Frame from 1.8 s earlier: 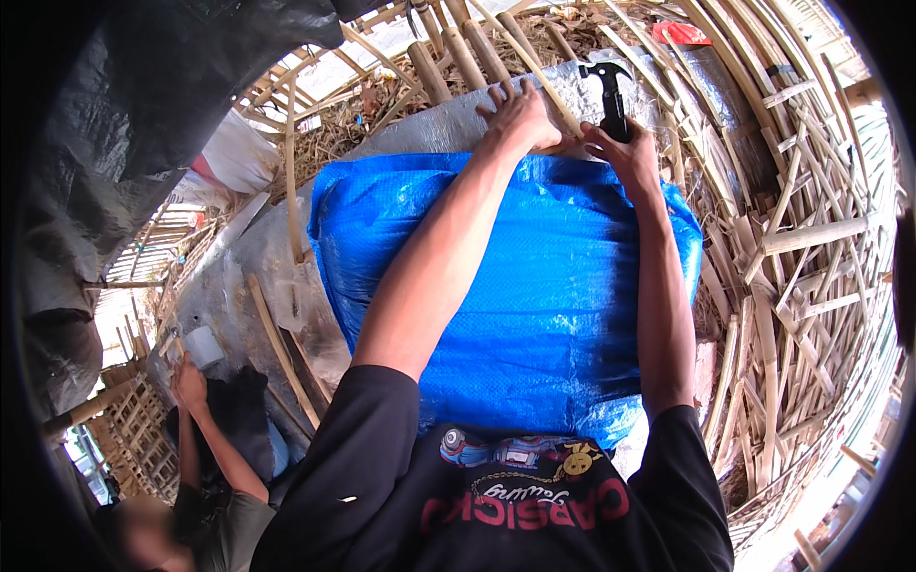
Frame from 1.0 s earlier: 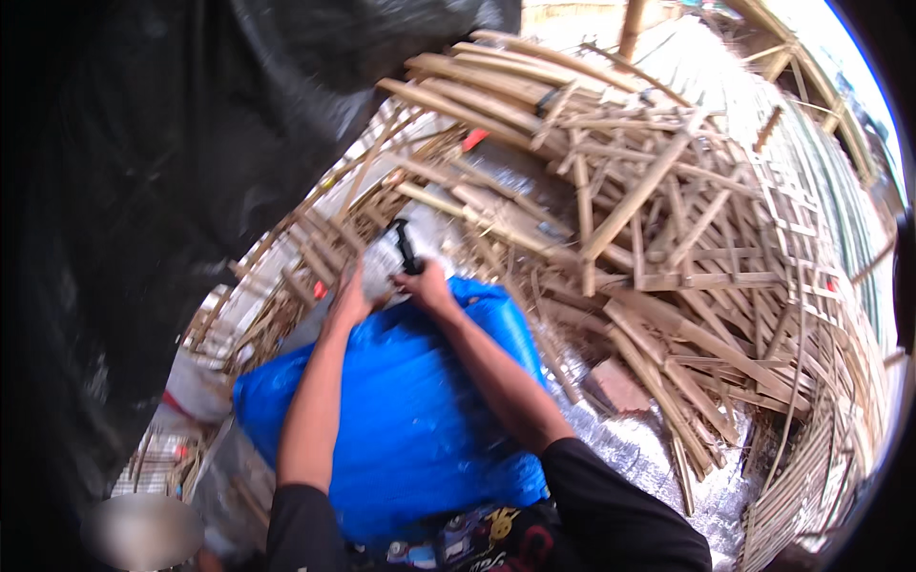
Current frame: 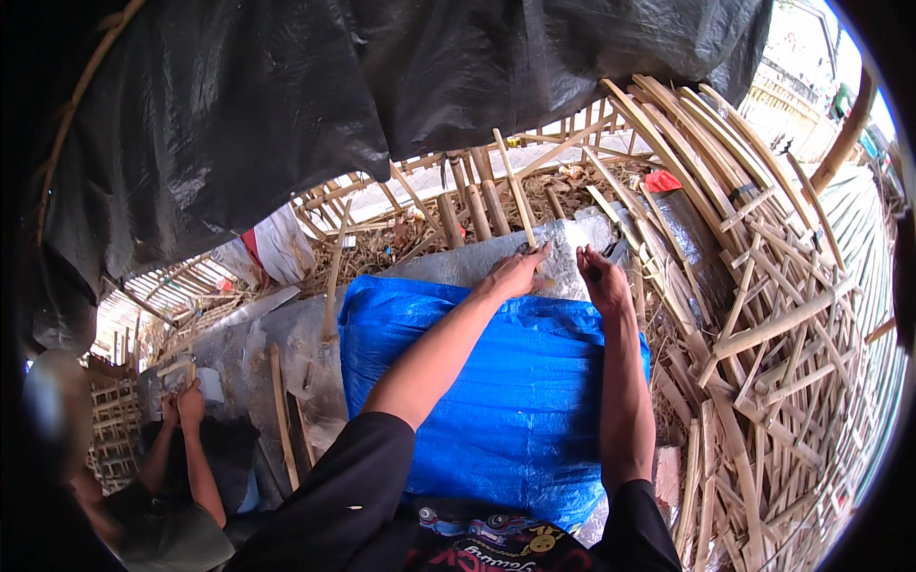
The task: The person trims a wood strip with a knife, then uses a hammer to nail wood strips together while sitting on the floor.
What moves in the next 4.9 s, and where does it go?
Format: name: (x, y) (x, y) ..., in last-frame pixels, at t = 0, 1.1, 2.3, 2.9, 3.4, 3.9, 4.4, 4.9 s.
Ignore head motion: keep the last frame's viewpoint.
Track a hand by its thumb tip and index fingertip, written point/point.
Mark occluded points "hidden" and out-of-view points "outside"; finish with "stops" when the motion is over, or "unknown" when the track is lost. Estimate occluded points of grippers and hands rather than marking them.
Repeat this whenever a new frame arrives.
black claw hammer: (607, 255) (560, 188) (626, 178) (745, 532) outside (723, 435) (612, 231) (588, 257)
long single bamboo strip: (515, 189) (500, 179) (571, 155) hidden hidden hidden (551, 206) (551, 206)
L-shaped joined bamboo strips: (335, 279) (335, 279) (317, 310) (440, 305) (511, 300) (473, 281) (461, 330) (521, 286)
left hand: (547, 284)/(550, 242) (555, 272)/(559, 258) (558, 284)/(508, 241) (533, 264)/(495, 248) (529, 271)/(502, 258) (531, 279)/(512, 274) (545, 292)/(495, 268) (532, 303)/(486, 273)
right hand: (590, 246)/(584, 247) (539, 208)/(547, 211) (604, 193)/(610, 197) (714, 531)/(721, 533) outside (827, 380)/(833, 380) (604, 277)/(616, 272) (566, 286)/(577, 283)

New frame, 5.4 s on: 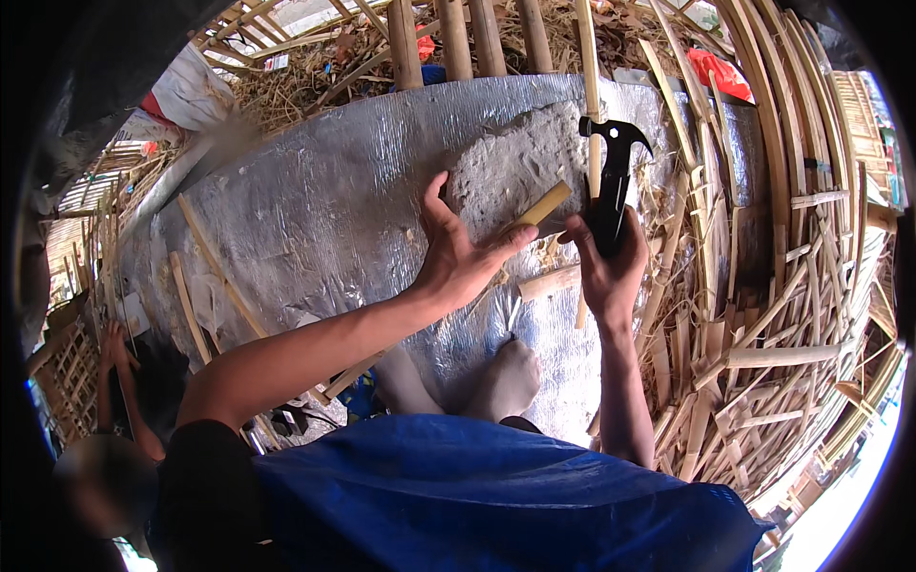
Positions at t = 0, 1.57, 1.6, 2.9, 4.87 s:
black claw hammer: (613, 183) (671, 244) (674, 244) (702, 321) (716, 185)
long single bamboo strip: (591, 107) (591, 107) (591, 107) (593, 183) hidden
L-shaped joined bamboo strips: (494, 243) (444, 311) (444, 311) (444, 311) (644, 273)
left hand: (531, 235)/(445, 176) (634, 264)/(630, 227) (638, 259)/(635, 224) (613, 97)/(606, 89) outside
right hand: (573, 219)/(589, 212) (621, 293)/(636, 269) (620, 295)/(634, 270) (681, 319)/(673, 311) (685, 171)/(671, 165)

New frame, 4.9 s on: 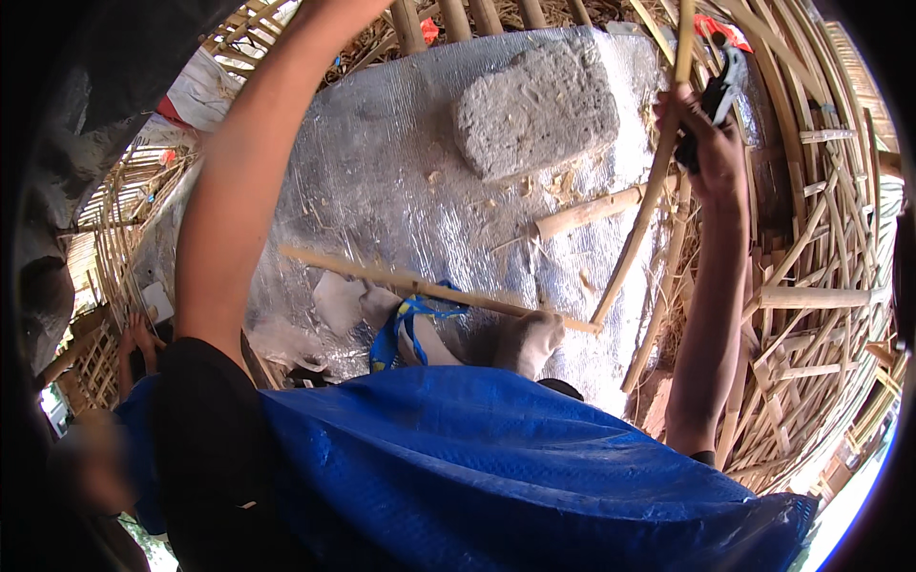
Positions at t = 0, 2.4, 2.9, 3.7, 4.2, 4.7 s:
black claw hammer: (713, 103) hidden hidden (711, 104) (685, 194) (600, 111)
long single bamboo strip: hidden hidden hidden (515, 130) (526, 186) (466, 173)
L-shaped joined bamboo strips: (655, 186) hidden hidden (643, 156) (630, 155) (630, 155)

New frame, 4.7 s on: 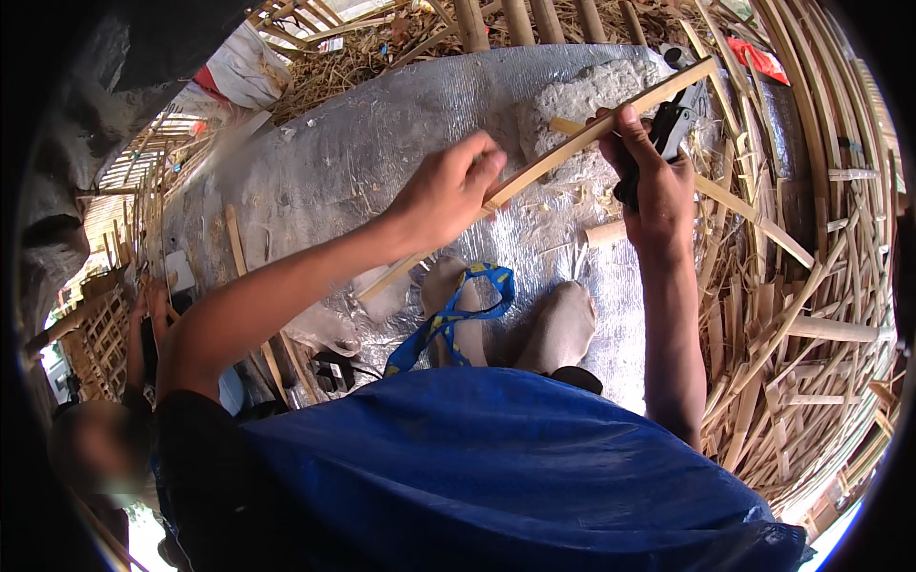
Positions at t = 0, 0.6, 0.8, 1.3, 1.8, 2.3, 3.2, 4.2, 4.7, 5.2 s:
black claw hammer: (661, 132) (588, 151) (661, 123) (658, 115) (637, 103) (589, 66) (598, 67) (671, 104) (645, 93) (647, 104)
long single bamboo strip: (532, 174) (483, 239) (480, 243) (476, 235) (479, 243) (491, 233) (497, 218) (503, 225) (502, 224) (483, 222)
L-shaped joined bamboo strips: (704, 186) (704, 186) (704, 186) (691, 167) (693, 174) (686, 173) (694, 178) (688, 165) (662, 185) (663, 189)
left hand: (500, 162)/(498, 178) (449, 265)/(449, 282) (444, 260)/(441, 277) (447, 251)/(448, 269) (455, 259)/(459, 276) (472, 224)/(460, 224) (549, 88)/(552, 87) (529, 153)/(530, 132) (528, 146)/(523, 127) (520, 137)/(512, 124)
right hand: (624, 116)/(616, 120) (544, 170)/(562, 197) (606, 141)/(630, 168) (637, 141)/(673, 152) (611, 127)/(646, 137) (568, 111)/(606, 111) (574, 110)/(610, 111) (646, 145)/(678, 149) (617, 136)/(651, 146) (631, 153)/(656, 152)

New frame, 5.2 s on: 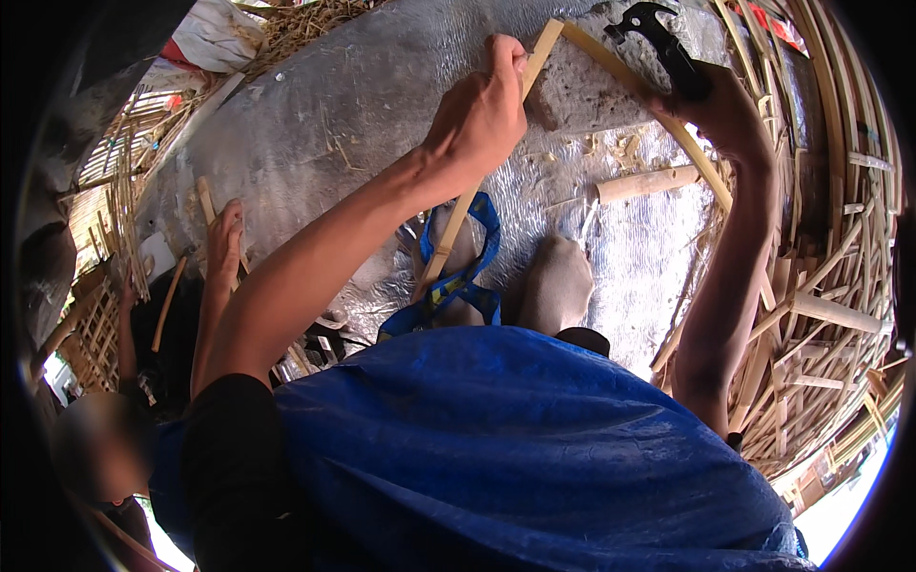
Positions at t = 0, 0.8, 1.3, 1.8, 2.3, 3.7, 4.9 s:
black claw hammer: (670, 50) (683, 29) (608, 9) (610, 5) (609, 10) (604, 2) (609, 9)
long single bamboo strip: (479, 174) (463, 180) (459, 181) (469, 180) (459, 175) (441, 195) (444, 188)
left hand: (522, 76)/(513, 62) (529, 74)/(521, 60) (529, 79)/(522, 62) (544, 25)/(541, 20) (560, 26)/(557, 15) (555, 37)/(552, 25) (571, 25)/(575, 21)
right hand: (650, 102)/(677, 103) (645, 66)/(679, 78) (566, 36)/(607, 52) (571, 31)/(611, 48) (578, 33)/(603, 40) (568, 31)/(603, 54) (580, 29)/(601, 41)

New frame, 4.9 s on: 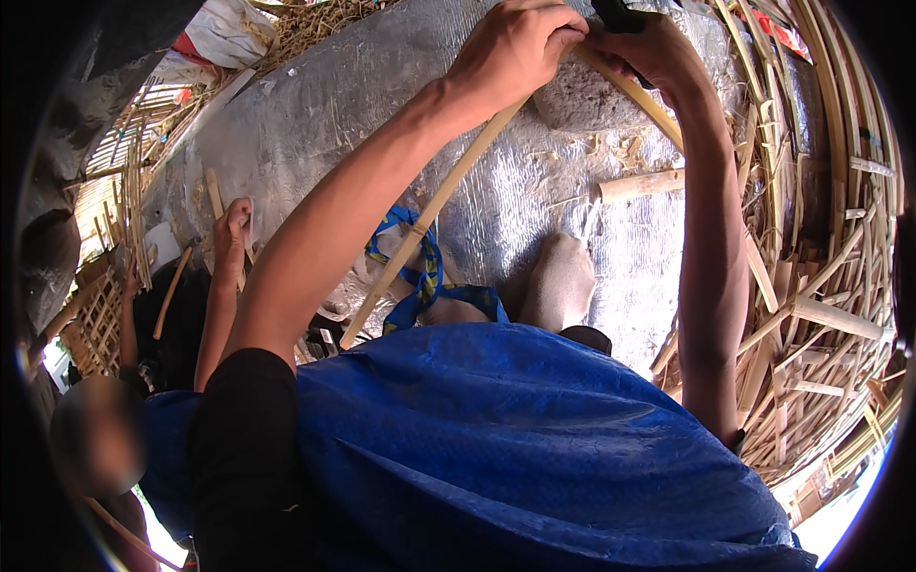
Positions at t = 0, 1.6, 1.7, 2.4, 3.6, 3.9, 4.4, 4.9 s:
black claw hammer: (613, 13) (674, 47) (673, 49) (648, 55) (628, 61) (625, 64) (655, 62) (658, 63)
L-shaped joined bamboo strips: (680, 140) (657, 127) stops
left hand: (575, 27)/(579, 23) (584, 36)/(582, 24) (582, 35)/(580, 24) (573, 27)/(567, 2) (570, 28)/(563, 22) (573, 33)/(565, 26) stops
right hand: (584, 32)/(605, 44) (642, 69)/(661, 91) (641, 71)/(660, 93) (642, 82)/(670, 36) (627, 91)/(641, 39) (622, 90)/(639, 39) (630, 87)/(653, 37) (642, 85)/(666, 38)

